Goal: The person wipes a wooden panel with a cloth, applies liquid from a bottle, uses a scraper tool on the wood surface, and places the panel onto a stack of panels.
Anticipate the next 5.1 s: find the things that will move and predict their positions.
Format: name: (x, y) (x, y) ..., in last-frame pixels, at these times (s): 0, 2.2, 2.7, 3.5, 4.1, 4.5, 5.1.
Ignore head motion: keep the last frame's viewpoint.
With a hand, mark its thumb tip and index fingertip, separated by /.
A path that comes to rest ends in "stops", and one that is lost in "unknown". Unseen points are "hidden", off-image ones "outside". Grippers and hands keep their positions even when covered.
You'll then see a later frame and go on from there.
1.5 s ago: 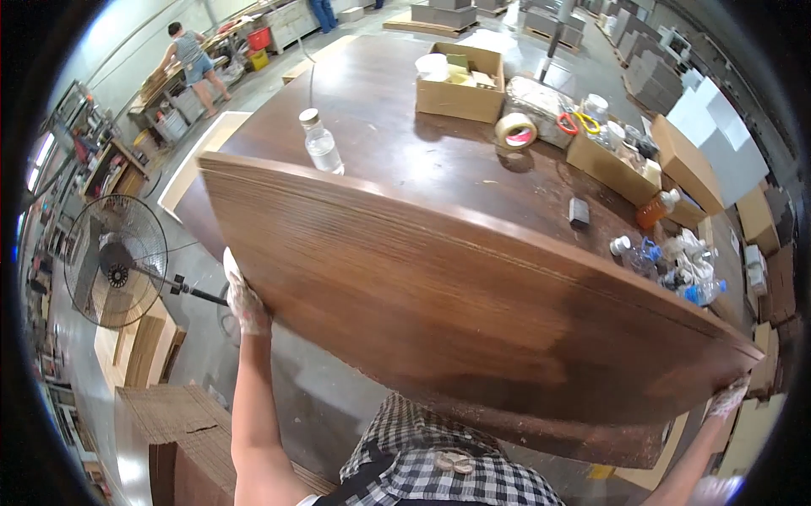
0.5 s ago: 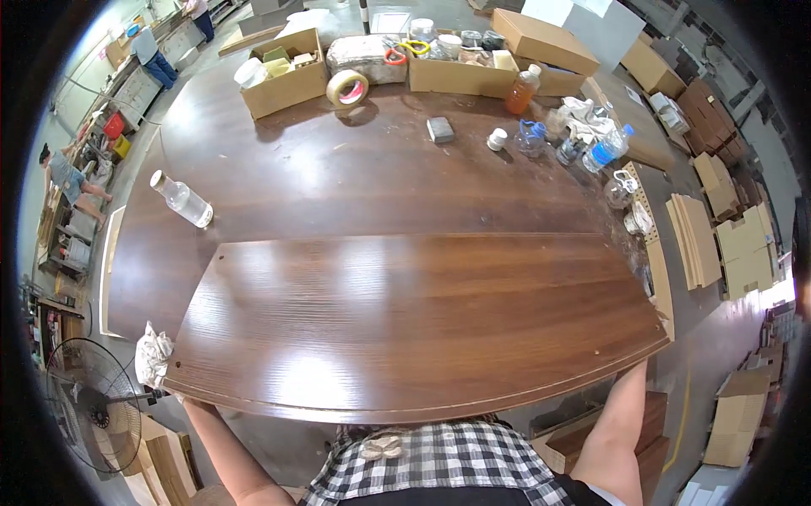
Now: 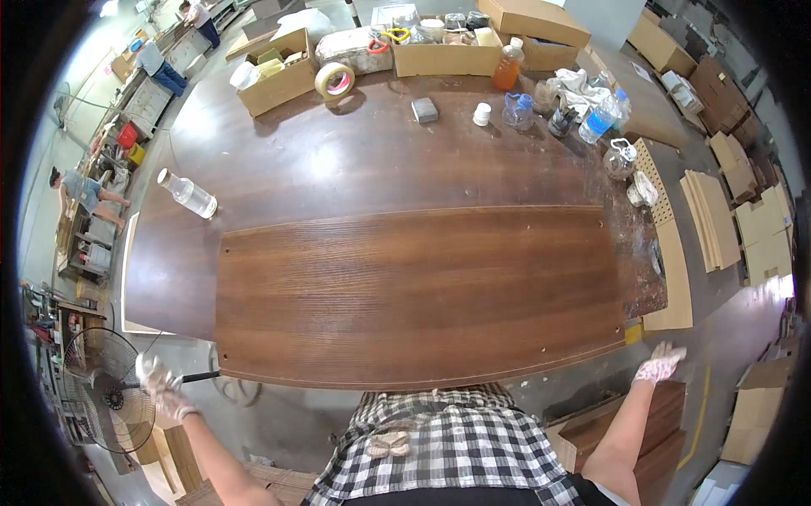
white cloth: (155, 374) (315, 290) (189, 274) (489, 224) (567, 260) (583, 402) (544, 282)
small gray sanding block: hidden (602, 265) (601, 267) (588, 271) (676, 386) (660, 391) (618, 297)
left hand: (150, 371)/(142, 357) (306, 302)/(299, 284) (199, 288)/(194, 282) (476, 249)/(479, 216) (555, 256)/(557, 249) (566, 416)/(585, 413) (545, 279)/(549, 269)
right hand: (686, 350)/(678, 348) (606, 265)/(611, 259) (600, 270)/(604, 261) (593, 275)/(589, 267) (682, 393)/(676, 383) (665, 396)/(661, 387) (615, 303)/(624, 298)

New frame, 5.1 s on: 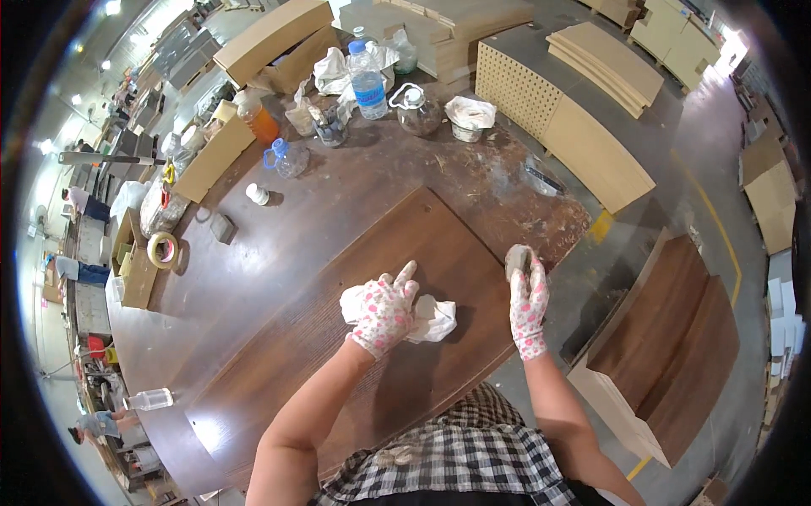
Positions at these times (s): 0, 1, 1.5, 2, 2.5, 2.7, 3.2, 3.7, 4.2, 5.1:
white cloth: (405, 314) (417, 298) (403, 308) (405, 312) (402, 304) (403, 304) (425, 329) (316, 370) (240, 404) (242, 407)
small gray sanding block: (517, 259) (510, 262) (475, 240) (467, 227) (495, 253) (556, 316) (550, 311) (547, 310) (489, 357) (330, 467)
left hand: (408, 306)/(410, 290) (420, 280)/(414, 270) (396, 302)/(399, 296) (396, 305)/(400, 300) (390, 298)/(394, 292) (392, 298)/(396, 292) (430, 341)/(423, 323) (312, 377)/(305, 375) (237, 412)/(232, 411) (242, 410)/(235, 407)
right hand: (514, 272)/(529, 252) (507, 275)/(520, 254) (474, 250)/(480, 225) (463, 233)/(471, 215) (494, 266)/(499, 242) (557, 329)/(560, 305) (546, 324)/(562, 295) (538, 322)/(556, 301) (486, 361)/(503, 344) (341, 477)/(332, 463)

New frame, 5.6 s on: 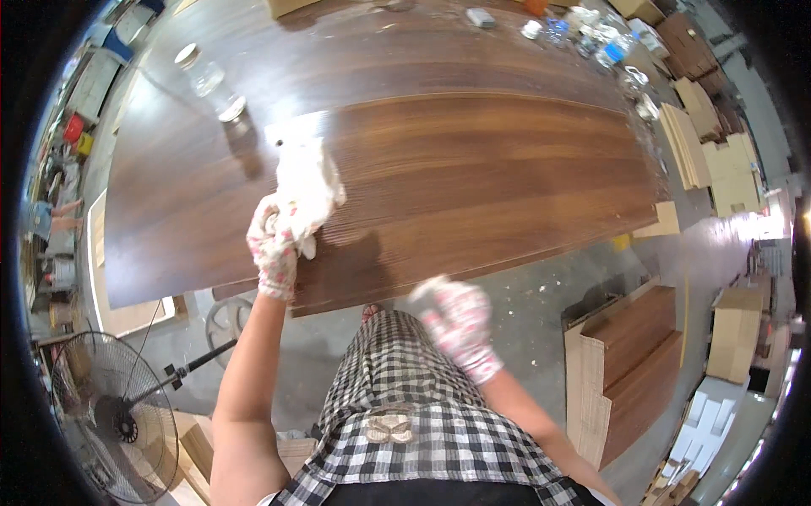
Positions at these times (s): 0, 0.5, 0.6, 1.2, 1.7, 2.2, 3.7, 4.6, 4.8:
white cloth: (307, 187) (204, 293) (199, 300) (216, 280) (270, 248) (405, 345) (267, 340) (443, 235) (503, 237)
small gray sanding block: (427, 291) (286, 332) (277, 347) (295, 308) (368, 293) (471, 250) (272, 222) (530, 252) (592, 239)
left hand: (287, 209)/(288, 198) (207, 323)/(199, 311) (205, 324)/(196, 313) (215, 308)/(208, 294) (247, 280)/(241, 248) (412, 361)/(420, 348) (255, 344)/(257, 334) (410, 225)/(419, 218) (483, 226)/(492, 222)
right hand: (424, 316)/(430, 286) (297, 350)/(280, 325) (294, 360)/(271, 336) (308, 323)/(288, 300) (378, 306)/(380, 276) (469, 262)/(481, 234) (281, 232)/(276, 215) (522, 265)/(540, 242) (585, 246)/(602, 231)

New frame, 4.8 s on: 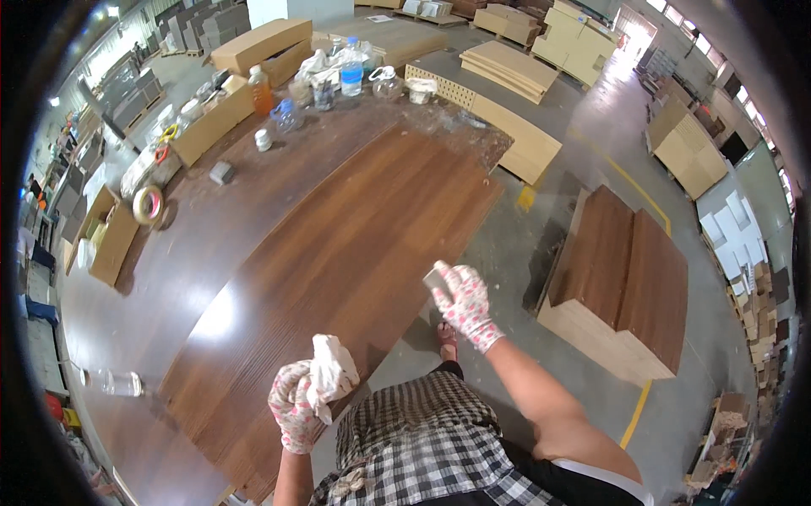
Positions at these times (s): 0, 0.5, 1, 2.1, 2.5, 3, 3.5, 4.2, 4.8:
white cloth: (329, 373) (423, 278) (456, 237) (262, 504) (253, 407) (307, 258) (371, 196) (395, 184) (300, 328)
small gray sanding block: (436, 280) (521, 186) (546, 220) (400, 178) (413, 175) (400, 191) (431, 82) hidden hidden
left hand: (306, 380)/(310, 372) (438, 298)/(438, 274) (474, 255)/(479, 232) outside (259, 411)/(235, 399) (319, 271)/(299, 248) (380, 213)/(366, 185) (398, 198)/(381, 177) (145, 393)/(140, 416)
right hand: (436, 291)/(440, 264) (524, 192)/(528, 176) (549, 226)/(551, 212) (407, 174)/(401, 173) (421, 170)/(412, 172) (407, 185)/(402, 183) (431, 83)/(437, 74) (392, 194)/(379, 182) (316, 353)/(302, 342)

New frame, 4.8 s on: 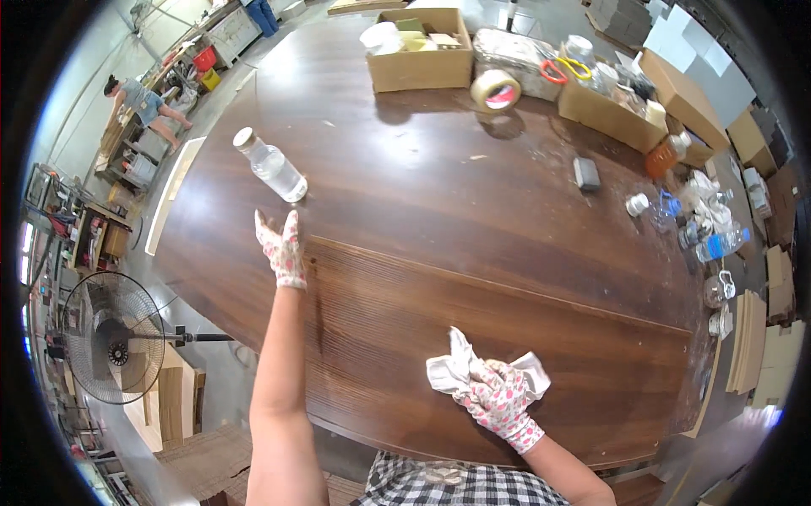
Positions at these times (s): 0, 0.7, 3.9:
white cloth: (482, 371) (473, 350) (351, 228)
clear bottle with white cap: (272, 167) (291, 208) (410, 377)
left hand: (290, 213)/(259, 211) (306, 230)/(294, 204) (433, 381)/(410, 337)
right hand: (465, 398)/(469, 381) (462, 356)/(462, 348) (329, 233)/(334, 238)

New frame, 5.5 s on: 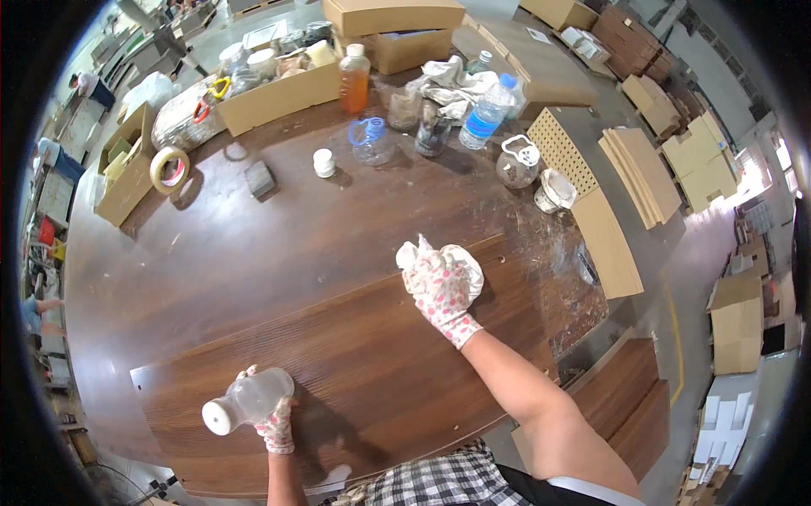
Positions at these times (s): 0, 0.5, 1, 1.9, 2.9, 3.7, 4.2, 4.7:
white cloth: (444, 268) (504, 246) (483, 250) (442, 259) (462, 252) (467, 243) (434, 255) (316, 301)
clear bottle with white cap: (251, 400) (249, 404) (256, 401) (250, 406) (257, 397) (260, 394) (262, 391) (253, 375)
left hand: (287, 399)/(234, 377) (289, 398)/(240, 373) (296, 396)/(243, 373) (290, 400)/(240, 374) (298, 394)/(245, 369) (300, 393)/(248, 367) (303, 391)/(253, 365) (286, 382)/(245, 355)
right hand: (424, 259)/(435, 241) (490, 230)/(503, 218) (462, 237)/(464, 234) (420, 256)/(420, 237) (434, 245)/(440, 238) (490, 223)/(479, 216) (421, 258)/(426, 245) (294, 311)/(292, 285)

